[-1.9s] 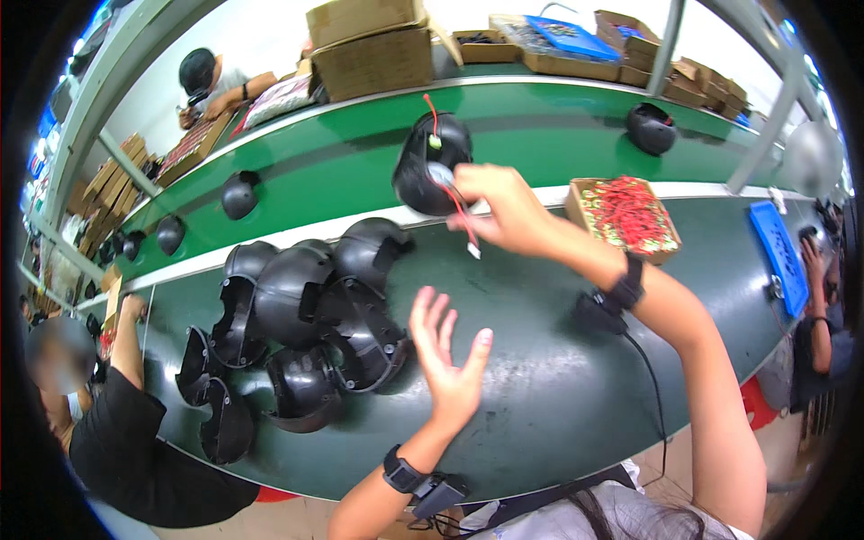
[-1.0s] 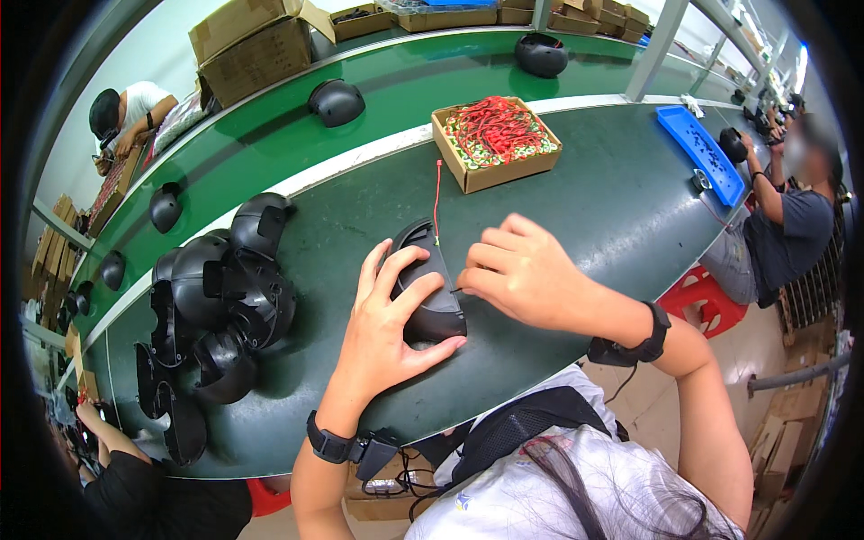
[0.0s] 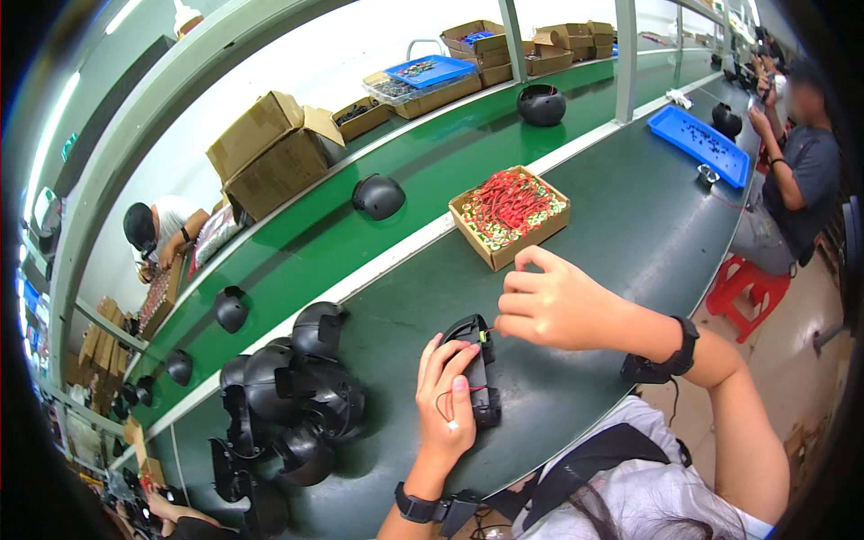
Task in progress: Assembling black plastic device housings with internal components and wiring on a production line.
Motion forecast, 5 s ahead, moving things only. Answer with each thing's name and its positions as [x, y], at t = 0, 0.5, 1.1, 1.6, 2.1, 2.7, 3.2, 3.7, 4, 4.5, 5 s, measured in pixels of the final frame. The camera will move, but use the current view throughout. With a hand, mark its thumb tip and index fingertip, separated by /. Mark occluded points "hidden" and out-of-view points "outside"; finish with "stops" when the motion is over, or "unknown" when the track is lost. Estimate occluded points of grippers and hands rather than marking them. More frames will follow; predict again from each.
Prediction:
black half housing with red wires: [471, 370] [478, 389] [477, 373] [481, 365] [480, 370] [456, 363] [419, 353] [427, 360] [457, 370] [472, 378] [477, 379]
black plastic half housing: [378, 197] [378, 197] [378, 197] [378, 197] [378, 197] [378, 197] [433, 165] [460, 325] [503, 369] [515, 371] [517, 369]
left hand: [464, 374]/[477, 350] [471, 370]/[484, 359] [458, 374]/[480, 352] [453, 370]/[474, 344] [454, 378]/[474, 353] [437, 375]/[458, 354] [409, 371]/[430, 357] [404, 366]/[421, 347] [442, 366]/[459, 350] [463, 376]/[480, 358] [466, 381]/[484, 362]
right hand: [516, 328]/[516, 321] [471, 376]/[466, 365] [487, 329]/[455, 304] [487, 341]/[455, 317] [485, 351]/[458, 322] [463, 317]/[434, 274] [414, 173]/[425, 155] [514, 324]/[473, 305] [543, 408]/[507, 341] [509, 369]/[477, 316] [512, 371]/[472, 322]

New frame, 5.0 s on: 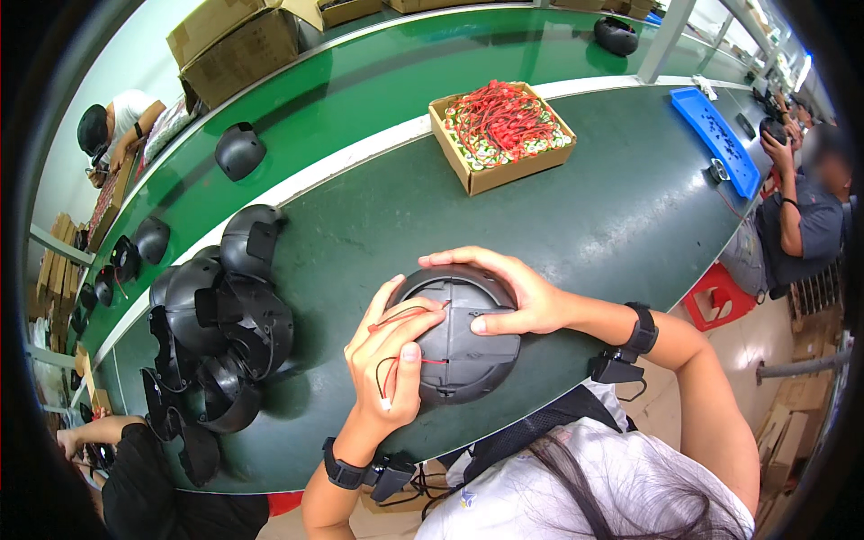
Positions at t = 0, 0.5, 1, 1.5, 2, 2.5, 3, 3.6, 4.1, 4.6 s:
black half housing with red wires: [429, 335] [429, 333] [394, 287] [385, 289] [360, 44] [329, 52] [409, 33] stops
black plastic half housing: [483, 337] [478, 336] [430, 317] [423, 320] [375, 63] [342, 68] [412, 56] stops
black plastic half housing: [239, 151] [239, 151] [239, 151] [239, 151] [239, 151] [239, 151] [314, 122] [386, 306] [418, 323] [375, 309]
left hand: [416, 339]/[441, 314] [400, 345]/[434, 307] [366, 324]/[352, 262] [352, 342]/[359, 257] [371, 341]/[377, 291] [389, 329]/[388, 294] [362, 312]/[370, 302] [356, 275]/[382, 251] [419, 314]/[374, 248] [432, 316]/[395, 290]
right hand: [473, 329]/[433, 257] [480, 305]/[436, 266] [457, 289]/[445, 230] [470, 357]/[403, 235] [359, 69]/[417, 39] [339, 71]/[376, 15] [306, 144]/[308, 103] [384, 302]/[373, 219] [441, 290]/[429, 229] [337, 163]/[329, 180]

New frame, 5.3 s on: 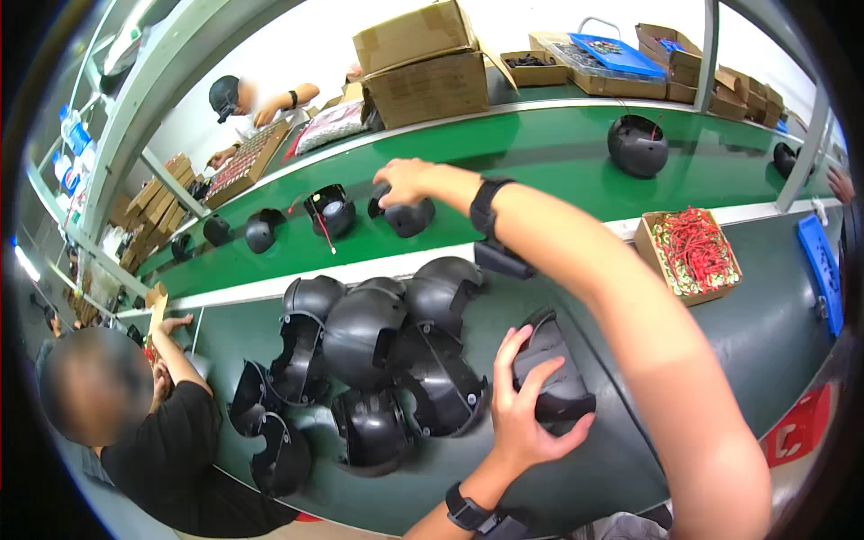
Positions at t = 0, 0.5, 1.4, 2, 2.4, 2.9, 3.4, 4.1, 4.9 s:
black plastic half housing: [553, 367] [518, 330] [505, 344] [513, 333] stops
black plastic half housing: [405, 211] [466, 192] [568, 280] stops
black half housing with red wires: [331, 211] [331, 211] [360, 201] [480, 186] [659, 446] [678, 459] [676, 447] [676, 443] [656, 446]
left hand: [592, 409]/[570, 360] [551, 383]/[566, 355] [573, 386]/[563, 376] [564, 386]/[564, 372] [647, 451]/[653, 406] [641, 456]/[650, 419] [640, 442]/[649, 418] [630, 428]/[641, 412] [602, 430]/[619, 414]
right hand: [382, 206]/[380, 176] [443, 187]/[425, 172] [341, 207]/[346, 190] [481, 164]/[486, 170] [655, 406]/[646, 421] [694, 437]/[696, 431] [688, 451]/[674, 447] [665, 393]/[679, 345] [676, 390]/[677, 388]

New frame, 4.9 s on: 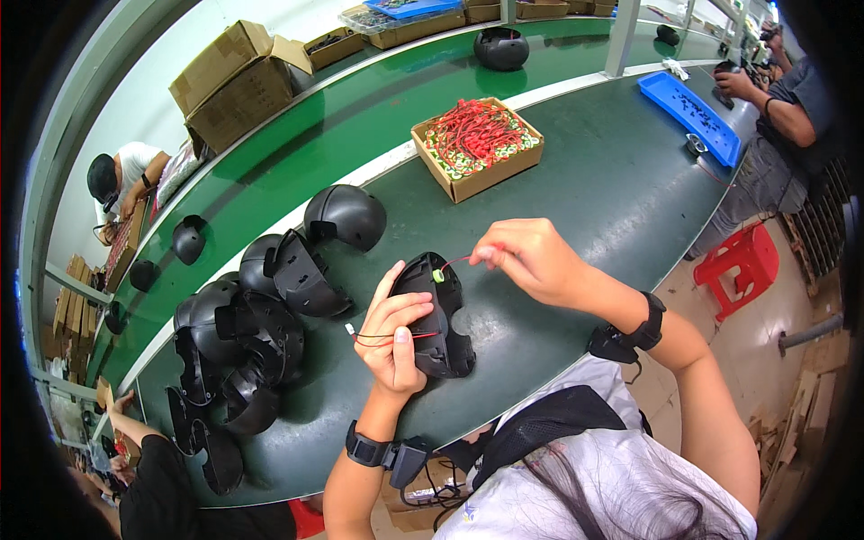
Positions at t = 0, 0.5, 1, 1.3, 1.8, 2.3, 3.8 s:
black plastic half housing: [346, 217] [346, 217] [346, 217] [346, 217] [346, 217] [346, 217] [457, 308]
black half housing with red wires: [436, 317] [440, 322] [445, 339] [434, 316] [431, 328] [434, 333] [425, 320]
left hand: [407, 325]/[429, 306] [427, 330]/[443, 310] [420, 325]/[441, 302] [408, 321]/[433, 293] [400, 321]/[422, 286] [401, 319]/[428, 286] [393, 322]/[410, 295]
right hand: [482, 263]/[487, 263] [449, 242]/[444, 251] [425, 315]/[427, 309] [441, 252]/[418, 222] [437, 281]/[415, 260] [435, 284]/[420, 259] [442, 263]/[404, 242]

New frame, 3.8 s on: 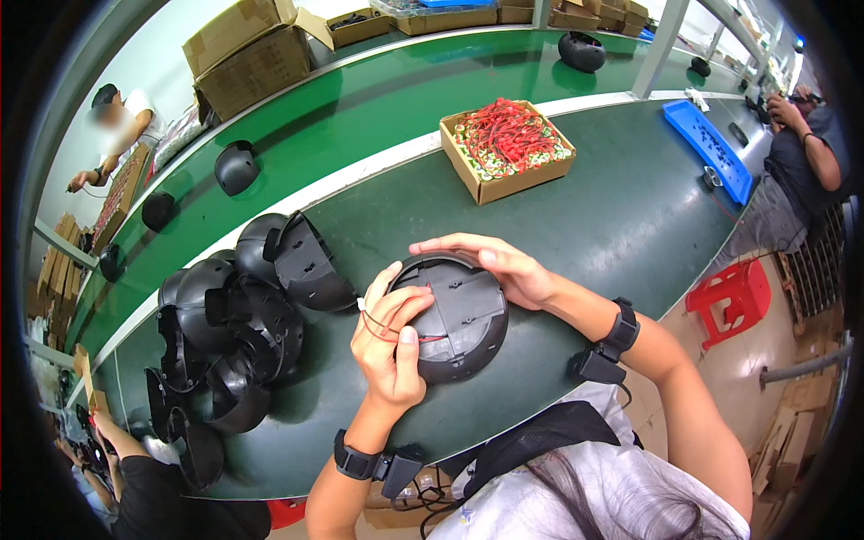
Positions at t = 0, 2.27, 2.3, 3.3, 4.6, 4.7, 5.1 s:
black plastic half housing: [474, 316] [404, 100] stops
black half housing with red wires: [423, 319] [404, 78] stops
black plastic half housing: [236, 167] [281, 143] [283, 143] [365, 236] stops
left hand: [410, 326]/[429, 298] [441, 343]/[426, 339] [443, 342]/[427, 339] [392, 315]/[392, 320] [386, 317]/[385, 323] stops
right hand: [469, 268]/[425, 239] [287, 170]/[281, 125] [290, 168]/[286, 122] unknown

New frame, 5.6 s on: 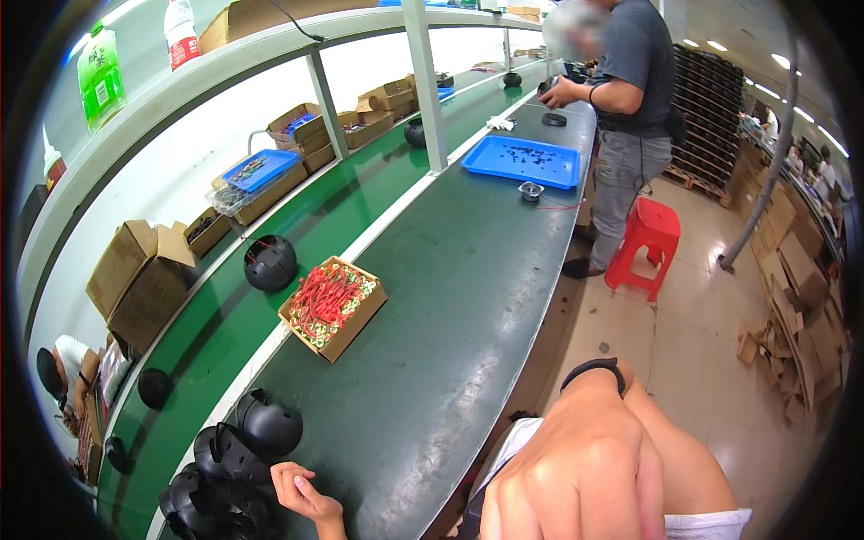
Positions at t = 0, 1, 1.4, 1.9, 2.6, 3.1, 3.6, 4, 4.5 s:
right hand: outside [465, 350]/[467, 332] [487, 329]/[493, 332] [476, 334]/[488, 338] [472, 329]/[480, 333] [470, 326]/[478, 329] [471, 329]/[481, 332] [471, 331]/[479, 333] [505, 318]/[513, 325]

